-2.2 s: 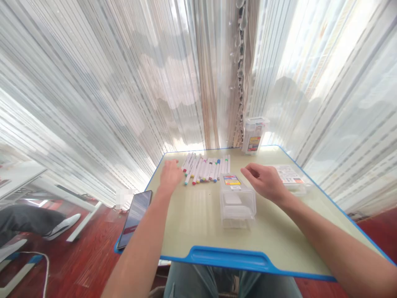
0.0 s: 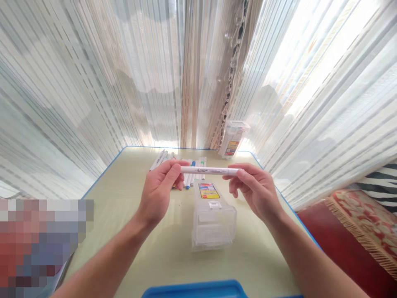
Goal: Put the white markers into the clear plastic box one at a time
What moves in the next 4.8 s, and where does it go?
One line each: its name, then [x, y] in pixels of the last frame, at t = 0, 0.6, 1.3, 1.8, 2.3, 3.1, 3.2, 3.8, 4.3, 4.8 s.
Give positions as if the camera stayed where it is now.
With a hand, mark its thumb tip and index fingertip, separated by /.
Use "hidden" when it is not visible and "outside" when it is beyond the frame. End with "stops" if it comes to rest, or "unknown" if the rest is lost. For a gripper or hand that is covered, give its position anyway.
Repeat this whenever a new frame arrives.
left hand: [179, 167]/[189, 166] [196, 178]/[191, 176] [182, 170]/[190, 172] [193, 175]/[190, 174] [192, 174]/[189, 175] [193, 176]/[190, 176] [191, 174]/[190, 176] [183, 170]/[190, 172] [181, 169]/[189, 171] [180, 169]/[189, 170]
right hand: [238, 171]/[229, 169] [226, 177]/[227, 176] [234, 170]/[227, 172] [232, 172]/[224, 173] [225, 178]/[223, 173] [226, 176]/[224, 174] [227, 174]/[224, 174] [234, 169]/[225, 169] stops

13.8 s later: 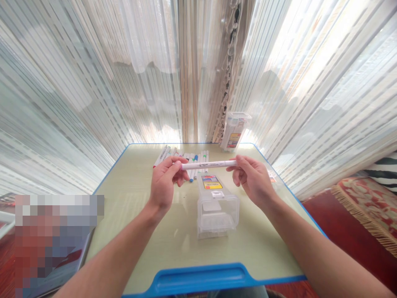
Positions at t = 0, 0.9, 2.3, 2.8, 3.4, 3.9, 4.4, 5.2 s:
left hand: [182, 163]/[187, 164] [183, 164]/[187, 163] [192, 165]/[190, 164] [195, 167]/[190, 167] [188, 163]/[191, 162] [184, 162]/[189, 160] [188, 163]/[191, 163] [198, 169]/[194, 167]
right hand: [237, 156]/[230, 165] [235, 157]/[229, 162] [228, 166]/[226, 162] [228, 165]/[227, 164] [235, 159]/[227, 159] [236, 157]/[229, 159] [235, 159]/[229, 160] [229, 165]/[229, 164]

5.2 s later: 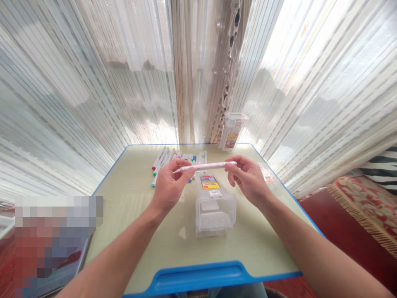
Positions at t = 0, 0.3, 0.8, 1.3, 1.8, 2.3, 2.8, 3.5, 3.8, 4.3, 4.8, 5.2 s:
left hand: [196, 169]/[192, 168] [186, 163]/[189, 158] [189, 164]/[189, 160] [197, 171]/[191, 167] [195, 167]/[194, 165] [195, 168]/[192, 166] [190, 164]/[190, 161] [187, 162]/[188, 162] [186, 162]/[188, 162] [185, 162]/[188, 162] [186, 164]/[187, 162] [186, 166]/[187, 161]
right hand: [226, 165]/[227, 165] [232, 160]/[226, 158] [228, 163]/[225, 160] [225, 165]/[227, 167] [228, 164]/[226, 163] [223, 167]/[223, 166] [229, 161]/[223, 160] stops

